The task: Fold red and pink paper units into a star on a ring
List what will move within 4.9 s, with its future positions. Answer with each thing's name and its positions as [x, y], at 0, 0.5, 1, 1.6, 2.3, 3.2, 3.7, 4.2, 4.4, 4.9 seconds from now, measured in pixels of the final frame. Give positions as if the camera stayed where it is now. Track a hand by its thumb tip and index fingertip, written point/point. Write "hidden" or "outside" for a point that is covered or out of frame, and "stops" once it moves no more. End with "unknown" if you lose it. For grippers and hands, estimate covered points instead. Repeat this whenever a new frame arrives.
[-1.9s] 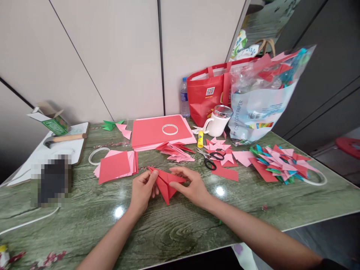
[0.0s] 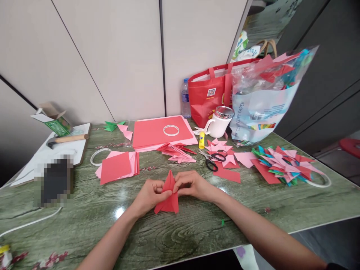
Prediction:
folded red paper unit: [169, 195] [168, 192] [169, 187] [171, 176] [169, 178] [174, 177] [176, 179] [173, 177] [170, 173] [166, 173]
left hand: [174, 192]/[168, 198] [178, 195]/[175, 197] [170, 185]/[177, 190] [172, 185]/[169, 181] [172, 186]/[171, 179] [175, 184]/[176, 185] [179, 185]/[181, 192] [173, 180]/[177, 191] [169, 177]/[174, 185] [169, 174]/[173, 180]
right hand: [174, 195]/[173, 194] [176, 199]/[179, 191] [175, 189]/[180, 183] [175, 179]/[179, 175] [172, 181]/[177, 173] [171, 181]/[174, 176] [171, 179]/[175, 183] [169, 179]/[171, 175] [169, 178]/[171, 175] [168, 172]/[174, 177]

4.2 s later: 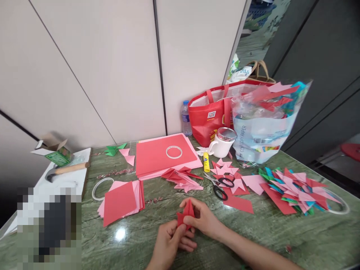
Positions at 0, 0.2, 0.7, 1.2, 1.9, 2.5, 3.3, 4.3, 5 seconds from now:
folded red paper unit: [186, 216] [182, 211] [178, 211] [181, 215] [182, 217] [180, 227] [183, 225] [180, 224] [180, 224]
left hand: [187, 223]/[191, 232] [182, 218]/[186, 224] [182, 215]/[185, 218] [185, 213]/[190, 223] [179, 209]/[187, 214] [180, 212]/[178, 201] [184, 218]/[181, 214] [179, 213]/[176, 209] [179, 212]/[179, 212]
right hand: [182, 222]/[182, 212] [181, 220]/[183, 212] [180, 211]/[186, 215] [183, 204]/[181, 210] [188, 207]/[187, 206] [186, 225]/[180, 219] [189, 208]/[186, 208] [186, 229]/[186, 220] [186, 229]/[182, 226]

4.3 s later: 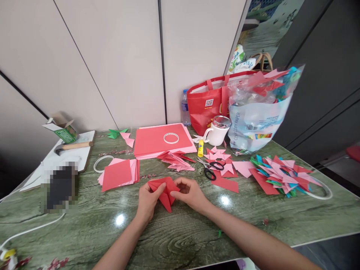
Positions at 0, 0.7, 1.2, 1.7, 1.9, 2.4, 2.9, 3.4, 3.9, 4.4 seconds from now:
folded red paper unit: [166, 192] [166, 192] [167, 193] [168, 192] [168, 190] [170, 183] [173, 181] stops
left hand: [167, 183]/[165, 182] [167, 183]/[167, 184] [161, 181]/[165, 193] [167, 186]/[168, 194] [168, 184]/[170, 190] [167, 184]/[166, 182] [172, 194]/[172, 176] [172, 192]/[171, 177] stops
right hand: [170, 194]/[172, 189] [171, 195]/[168, 193] [172, 193]/[168, 192] [173, 191]/[167, 191] [173, 189]/[169, 189] [180, 184]/[173, 181] [180, 187]/[173, 187] [179, 187]/[174, 188] [174, 189]/[171, 186] [175, 188]/[168, 184]

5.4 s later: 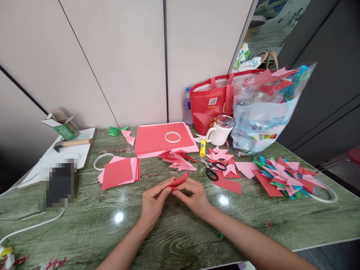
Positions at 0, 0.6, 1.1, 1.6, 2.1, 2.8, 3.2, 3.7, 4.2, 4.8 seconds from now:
folded red paper unit: [178, 181] [175, 183] [173, 190] [173, 194] [173, 198] [174, 193] [176, 190] [178, 192] [178, 193] [172, 187]
left hand: [171, 188]/[175, 181] [168, 185]/[172, 184] [172, 189]/[172, 188] [172, 189]/[172, 185] [173, 189]/[172, 191] [174, 187]/[173, 187] [178, 189]/[176, 198] [173, 186]/[174, 197] [176, 189]/[173, 204] [174, 187]/[170, 193]
right hand: [174, 191]/[173, 193] [175, 189]/[182, 185] [174, 190]/[173, 189] [174, 190]/[174, 193] [171, 193]/[176, 197] [173, 190]/[172, 183] [175, 185]/[176, 186] [175, 185]/[176, 186] [174, 186]/[176, 187] [173, 192]/[169, 185]

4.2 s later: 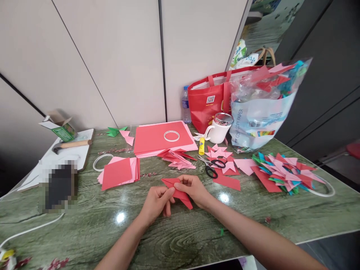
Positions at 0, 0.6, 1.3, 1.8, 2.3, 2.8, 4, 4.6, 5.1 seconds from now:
folded red paper unit: [178, 192] [171, 186] [169, 184] [171, 186] [173, 185] [177, 197] [174, 197] [173, 196] [172, 194]
left hand: [175, 188]/[173, 203] [174, 185]/[170, 192] [168, 181]/[166, 177] [166, 184]/[165, 178] [167, 184]/[168, 186] [171, 188]/[168, 183] [171, 187]/[169, 186] [174, 187]/[169, 190] [173, 185]/[167, 190]

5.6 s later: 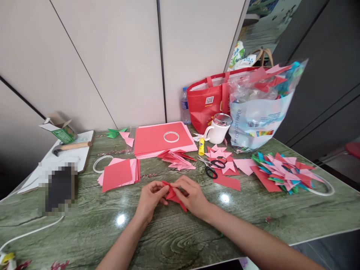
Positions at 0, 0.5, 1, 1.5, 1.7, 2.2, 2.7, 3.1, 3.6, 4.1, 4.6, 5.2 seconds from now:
folded red paper unit: [173, 195] [174, 198] [174, 199] [173, 198] [173, 198] [174, 196] [180, 193] [173, 189] [170, 191] [169, 187] [174, 197] [172, 193]
left hand: [172, 187]/[168, 189] [172, 189]/[169, 192] [173, 189]/[169, 190] [169, 185]/[165, 188] [169, 184]/[166, 190] [172, 188]/[170, 196] [169, 184]/[167, 180] [170, 185]/[168, 183] [166, 186]/[166, 187] [171, 186]/[166, 182] [169, 186]/[166, 185] [167, 197]/[175, 191]
right hand: [175, 189]/[169, 188] [174, 189]/[170, 191] [173, 190]/[170, 191] [172, 189]/[171, 189] [172, 189]/[171, 190] [172, 186]/[172, 185] [174, 181]/[170, 187] [171, 188]/[169, 188] [174, 193]/[168, 193] [172, 196]/[168, 191] [169, 195]/[172, 189] [178, 197]/[175, 197]

